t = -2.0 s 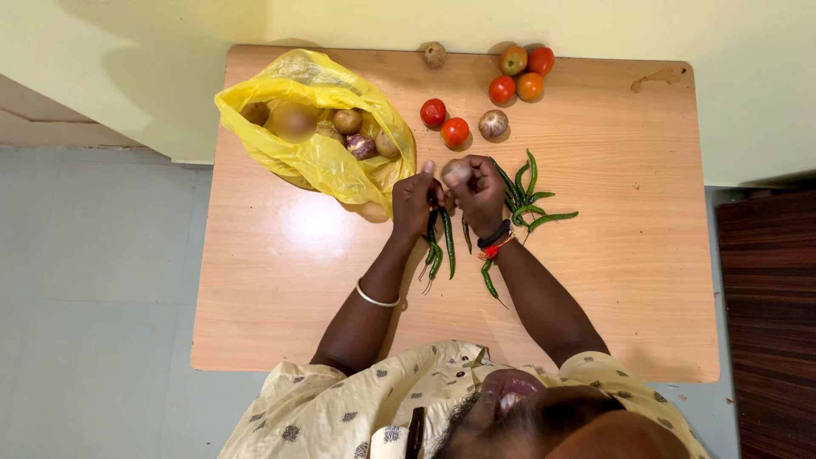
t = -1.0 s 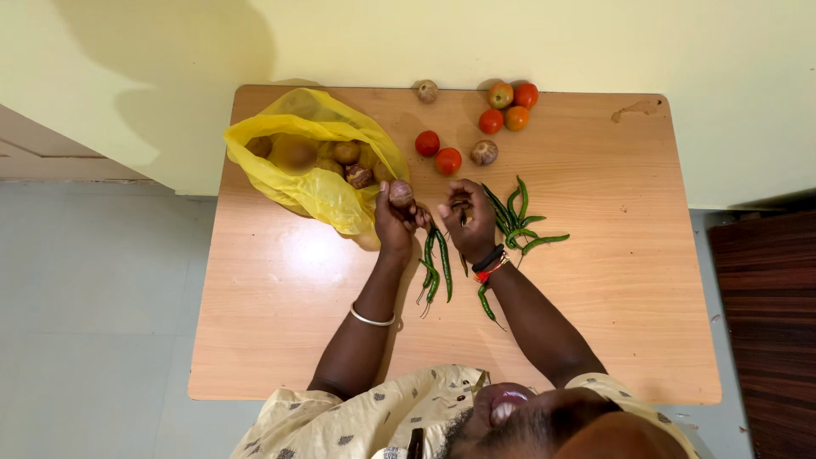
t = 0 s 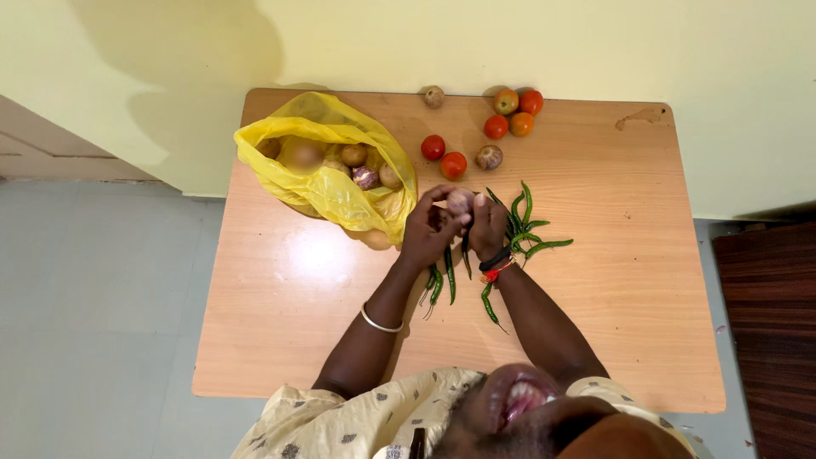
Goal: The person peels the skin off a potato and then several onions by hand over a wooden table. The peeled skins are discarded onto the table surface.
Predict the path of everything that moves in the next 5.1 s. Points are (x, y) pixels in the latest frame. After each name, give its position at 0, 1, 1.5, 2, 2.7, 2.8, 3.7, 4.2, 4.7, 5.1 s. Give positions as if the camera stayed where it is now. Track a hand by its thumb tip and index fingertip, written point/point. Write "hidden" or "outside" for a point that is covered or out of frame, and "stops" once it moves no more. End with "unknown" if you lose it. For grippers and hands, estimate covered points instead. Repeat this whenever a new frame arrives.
small purple-brown onion: (460, 201) (465, 193) (420, 197) (466, 195) (417, 196) (418, 197) (454, 201) (430, 202) (462, 203) (408, 194)
left hand: (464, 220)/(452, 192) (460, 219)/(449, 184) (401, 188)/(433, 208) (443, 201)/(444, 214) (399, 186)/(426, 204) (402, 189)/(428, 206) (461, 218)/(447, 192) (410, 187)/(430, 215) (464, 222)/(456, 189) (386, 184)/(416, 203)
right hand: (482, 196)/(459, 205) (483, 180)/(464, 204) (443, 206)/(454, 185) (476, 185)/(458, 195) (431, 219)/(446, 186) (424, 223)/(433, 186) (478, 190)/(460, 205) (423, 221)/(437, 187) (479, 187)/(460, 198) (433, 217)/(446, 184)

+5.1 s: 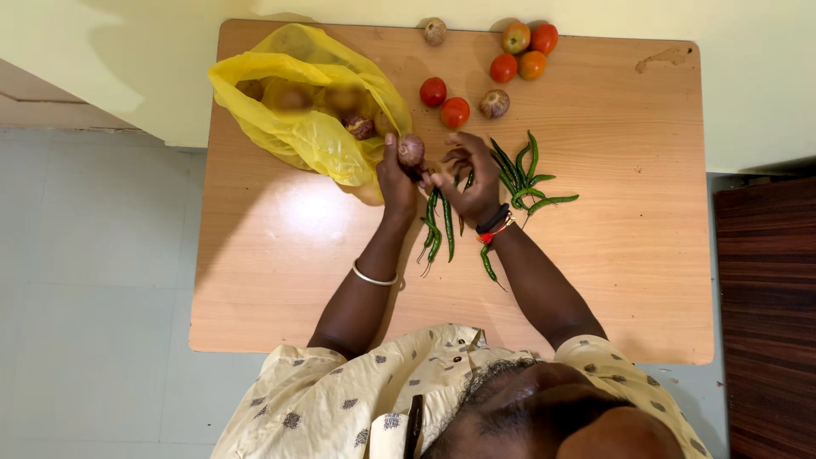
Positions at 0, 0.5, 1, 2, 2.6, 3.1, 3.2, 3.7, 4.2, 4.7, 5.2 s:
small purple-brown onion: (411, 150) (476, 152) (446, 155) (470, 162) (425, 158) (471, 148) (466, 156) (422, 156) (481, 146) (425, 152) (449, 159)
left hand: (387, 139)/(420, 161) (457, 166)/(452, 164) (442, 157)/(451, 159) (474, 183)/(467, 143) (406, 138)/(428, 165) (458, 171)/(444, 141) (468, 176)/(460, 139) (404, 140)/(427, 171) (461, 170)/(446, 143) (410, 141)/(432, 163) (429, 145)/(436, 179)
right hand: (439, 176)/(454, 139) (495, 134)/(470, 154) (471, 151)/(460, 141) (492, 140)/(466, 163) (432, 177)/(439, 140) (495, 141)/(466, 156) (489, 141)/(464, 160) (431, 179)/(446, 143) (505, 133)/(470, 154) (455, 158)/(455, 164) (446, 164)/(455, 144)

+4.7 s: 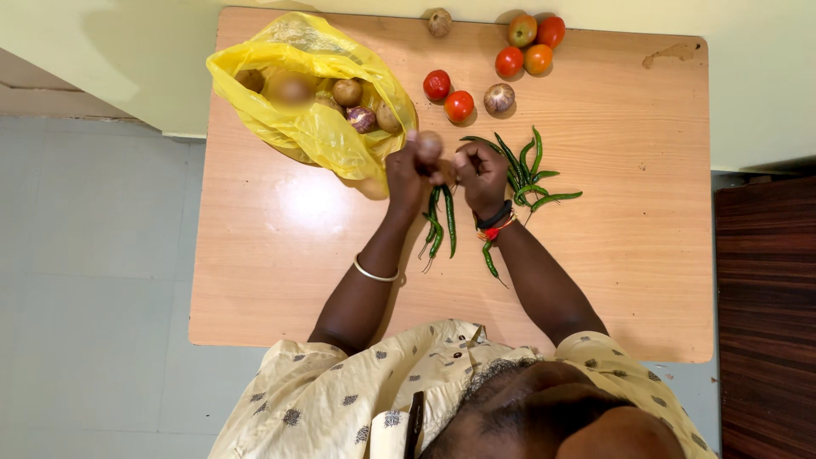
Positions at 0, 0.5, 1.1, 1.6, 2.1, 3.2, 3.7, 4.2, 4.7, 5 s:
small purple-brown onion: (427, 147) (452, 154) (458, 156) (433, 157) (474, 154) (466, 153) (457, 154) (439, 155) (464, 154) (459, 155)
left hand: (412, 135)/(434, 158) (431, 140)/(438, 174) (465, 163)/(450, 143) (417, 134)/(435, 164) (466, 179)/(463, 139) (463, 168)/(454, 174) (464, 166)/(452, 142) (423, 136)/(437, 173) (459, 168)/(451, 143) (466, 172)/(454, 142)
right hand: (458, 153)/(457, 159) (449, 159)/(458, 139) (491, 138)/(465, 154) (431, 177)/(444, 139) (493, 137)/(470, 159) (484, 143)/(464, 158) (486, 143)/(462, 155) (431, 173)/(443, 135) (474, 146)/(458, 158) (479, 146)/(457, 157)

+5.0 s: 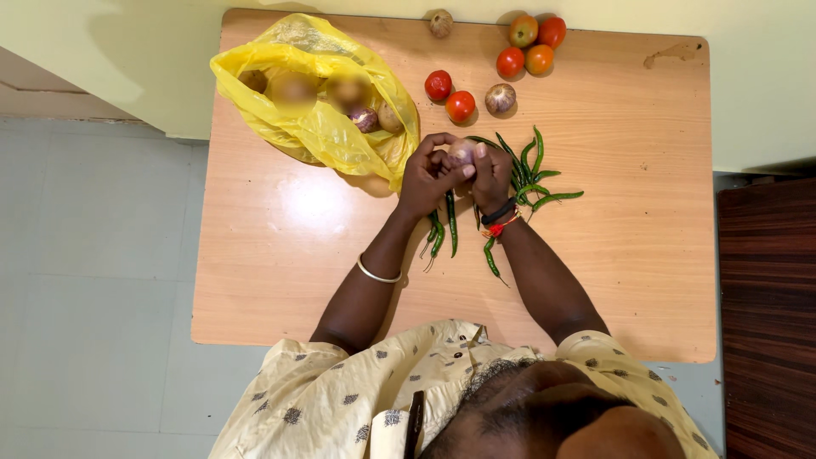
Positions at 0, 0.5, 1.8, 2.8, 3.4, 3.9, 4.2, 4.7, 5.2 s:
small purple-brown onion: (463, 154) (433, 151) (444, 153) (478, 158) (441, 153) (471, 152) (469, 157) (443, 154) (471, 155)
left hand: (470, 171)/(458, 142) (412, 133)/(437, 166) (429, 139)/(450, 168) (475, 179)/(469, 139) (423, 137)/(447, 167) (453, 149)/(448, 166) (473, 179)/(467, 141) (426, 137)/(445, 169) (468, 170)/(455, 150)
right hand: (482, 146)/(460, 156) (437, 179)/(453, 136) (463, 156)/(467, 150) (488, 146)/(480, 169) (448, 169)/(464, 133) (475, 144)/(464, 150) (483, 141)/(467, 161) (438, 175)/(452, 138) (483, 144)/(470, 164)

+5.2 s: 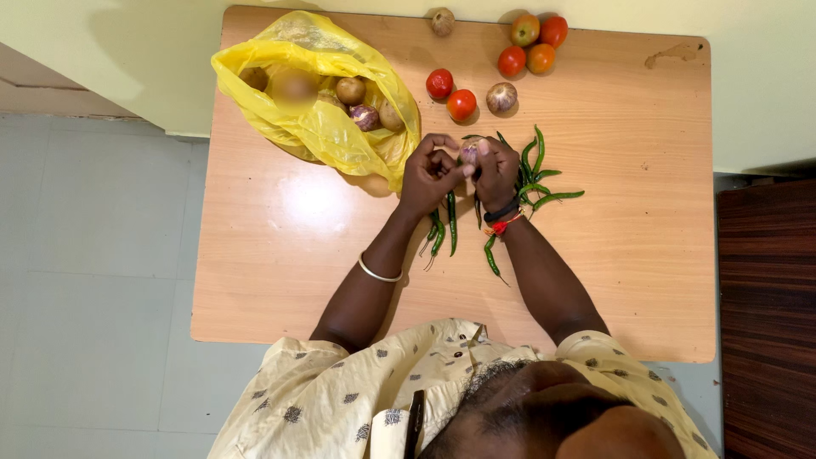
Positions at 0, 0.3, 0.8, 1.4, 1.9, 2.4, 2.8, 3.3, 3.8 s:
small purple-brown onion: (472, 153) (465, 153) (441, 149) (471, 158) (434, 145) (456, 152) (461, 154) (358, 120) (366, 123)
left hand: (469, 169)/(456, 149) (473, 171)/(460, 142) (428, 136)/(443, 170) (473, 181)/(466, 143) (414, 133)/(438, 167) (439, 141)/(443, 175) (470, 173)/(460, 135) (342, 134)/(374, 104) (370, 127)/(393, 119)
right hand: (484, 141)/(471, 162) (484, 145)/(465, 155) (438, 171)/(450, 131) (485, 141)/(473, 163) (450, 165)/(466, 130) (449, 160)/(459, 143) (474, 143)/(463, 158) (467, 147)/(455, 167) (461, 146)/(457, 165)

